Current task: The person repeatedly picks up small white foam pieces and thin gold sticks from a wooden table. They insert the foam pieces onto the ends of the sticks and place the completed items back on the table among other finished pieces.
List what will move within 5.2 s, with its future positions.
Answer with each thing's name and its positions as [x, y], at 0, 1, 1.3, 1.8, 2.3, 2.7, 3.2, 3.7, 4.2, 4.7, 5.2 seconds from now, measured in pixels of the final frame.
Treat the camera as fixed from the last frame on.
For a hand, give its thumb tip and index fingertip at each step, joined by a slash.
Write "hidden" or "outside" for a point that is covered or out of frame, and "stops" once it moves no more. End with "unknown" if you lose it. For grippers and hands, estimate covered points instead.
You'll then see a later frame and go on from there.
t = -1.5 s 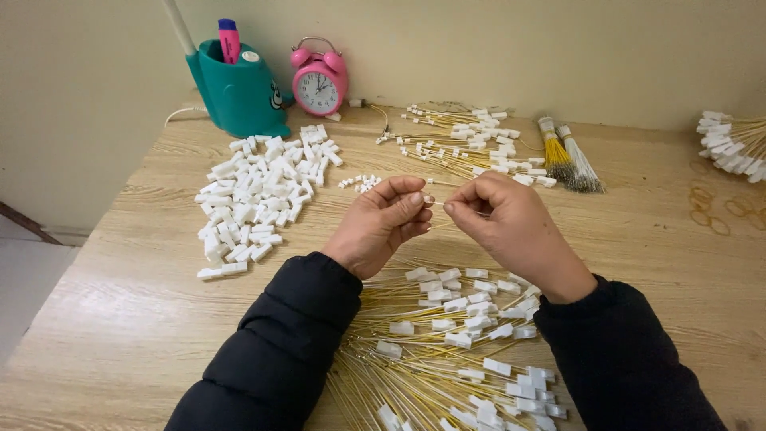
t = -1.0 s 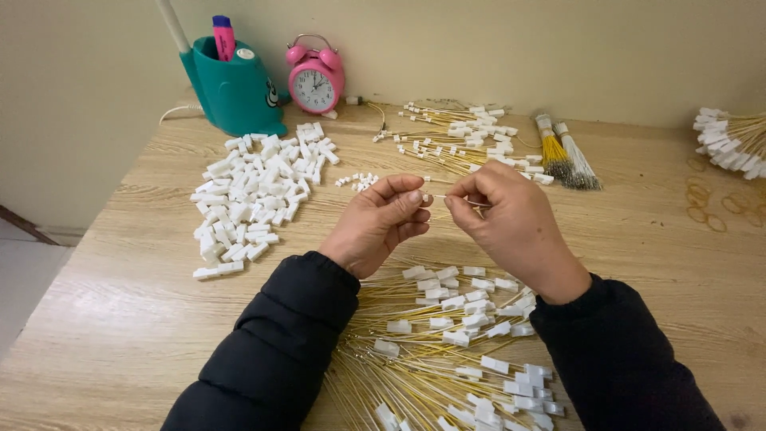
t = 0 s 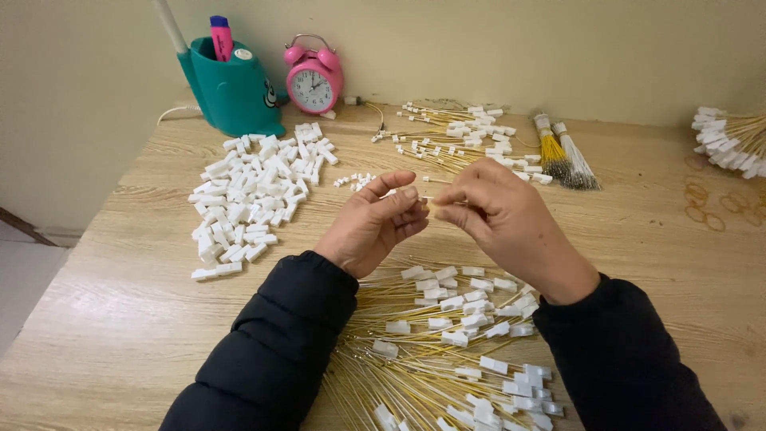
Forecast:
thin gold wire pair with white plug: [473, 200] [477, 196] [481, 199] [480, 199] [481, 211] [456, 200] [462, 207] stops
thin gold wire pair with white plug: hidden hidden hidden hidden hidden hidden hidden [475, 267] [495, 259] [451, 203] [430, 203]
left hand: [413, 192]/[413, 177] [416, 196]/[416, 179] [417, 198]/[415, 180] [421, 199]/[417, 183] [425, 202]/[418, 185] [406, 194]/[397, 182] [413, 214]/[411, 194] [417, 219]/[418, 201] [416, 221]/[416, 207] [401, 181]/[411, 186] [428, 200]/[422, 209]
right hand: [442, 202]/[437, 204] [448, 202]/[447, 204] [445, 200]/[445, 206] [444, 200]/[443, 203] [439, 202]/[439, 206] [457, 206]/[459, 196] [481, 274]/[483, 260] [507, 270]/[515, 259] [545, 268]/[546, 262] [496, 214]/[492, 214] [454, 214]/[449, 211]

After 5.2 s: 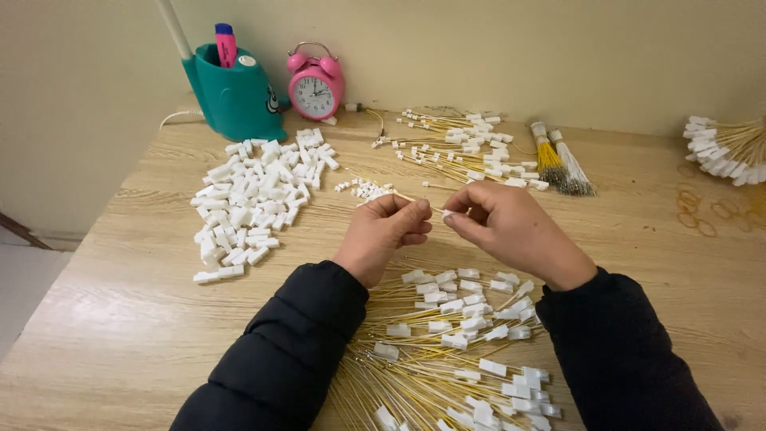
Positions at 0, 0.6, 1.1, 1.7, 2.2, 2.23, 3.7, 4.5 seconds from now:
thin gold wire pair with white plug: [429, 207] [434, 195] [447, 204] [455, 215] [466, 189] [467, 189] [458, 209] [468, 204]
left hand: [426, 204]/[421, 213] [381, 178]/[389, 182] [426, 200]/[427, 200] [369, 206]/[379, 191] [401, 207]/[399, 190] [401, 207]/[399, 191] [406, 196]/[417, 185] [408, 192]/[416, 189]
right hand: [452, 218]/[447, 215] [481, 212]/[472, 211] [435, 202]/[432, 210] [442, 222]/[444, 226] [457, 192]/[458, 195] [457, 192]/[458, 196] [446, 205]/[442, 204] [447, 200]/[448, 197]

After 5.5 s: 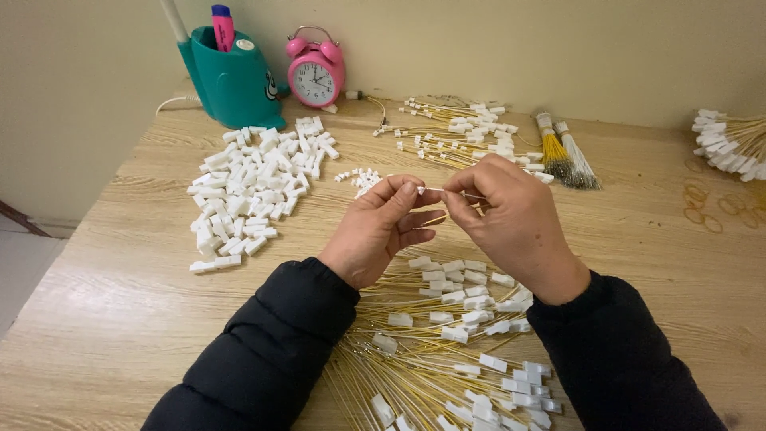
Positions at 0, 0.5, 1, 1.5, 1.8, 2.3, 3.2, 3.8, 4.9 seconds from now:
thin gold wire pair with white plug: [474, 196] [473, 201] [470, 200] [475, 196] [476, 197] [479, 198] [468, 202] [483, 182] hidden
tiny white cap piece: [420, 189] [420, 191] [420, 190] [419, 191] [419, 191] [422, 193] [419, 196] [439, 169] hidden
left hand: [410, 185]/[420, 185] [410, 184]/[420, 188] [411, 184]/[421, 189] [411, 186]/[420, 191] [410, 186]/[420, 192] [413, 187]/[421, 191] [411, 191]/[418, 190] [420, 224]/[427, 206] [378, 180]/[394, 189]
right hand: [450, 187]/[449, 193] [446, 194]/[443, 200] [438, 196]/[438, 196] [440, 197]/[444, 199] [442, 199]/[445, 202] [448, 193]/[449, 201] [437, 196]/[441, 204] [490, 240]/[492, 233] [500, 203]/[493, 200]

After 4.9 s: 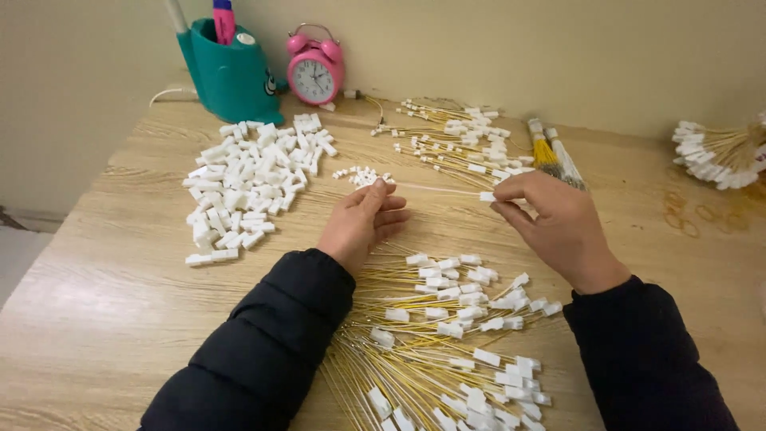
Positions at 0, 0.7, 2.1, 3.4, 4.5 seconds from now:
thin gold wire pair with white plug: [443, 190] [450, 198] [463, 193] [463, 195] [470, 196]
left hand: [379, 178]/[392, 187] [393, 200]/[399, 193] [395, 179]/[391, 178] [406, 192]/[414, 183] [408, 195]/[409, 181]
right hand: [497, 203]/[491, 199] [503, 198]/[500, 198] [449, 191]/[444, 194] [448, 195]/[439, 191] [447, 191]/[446, 199]

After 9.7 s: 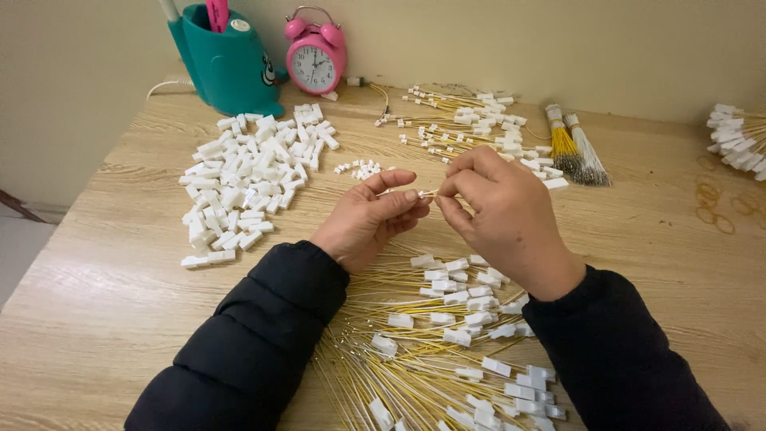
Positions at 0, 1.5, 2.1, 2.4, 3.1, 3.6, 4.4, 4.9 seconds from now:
thin gold wire pair with white plug: [481, 190] [464, 208] [480, 203] [480, 203] [480, 203] [480, 203] hidden hidden
thin gold wire pair with white plug: hidden hidden hidden [450, 246] [469, 199] [469, 203] [465, 216] [495, 165]
left hand: [411, 197]/[410, 179] [425, 210]/[427, 185] [425, 226]/[435, 206] [434, 252]/[439, 243] [423, 208]/[410, 163] [415, 194]/[419, 200] [435, 211]/[431, 211] [373, 176]/[378, 167]
right hand: [442, 193]/[449, 197] [438, 216]/[445, 222] [475, 237]/[476, 233] [482, 254]/[486, 246] [529, 214]/[528, 211] [526, 217]/[525, 213] [459, 195]/[457, 206] [486, 169]/[491, 176]

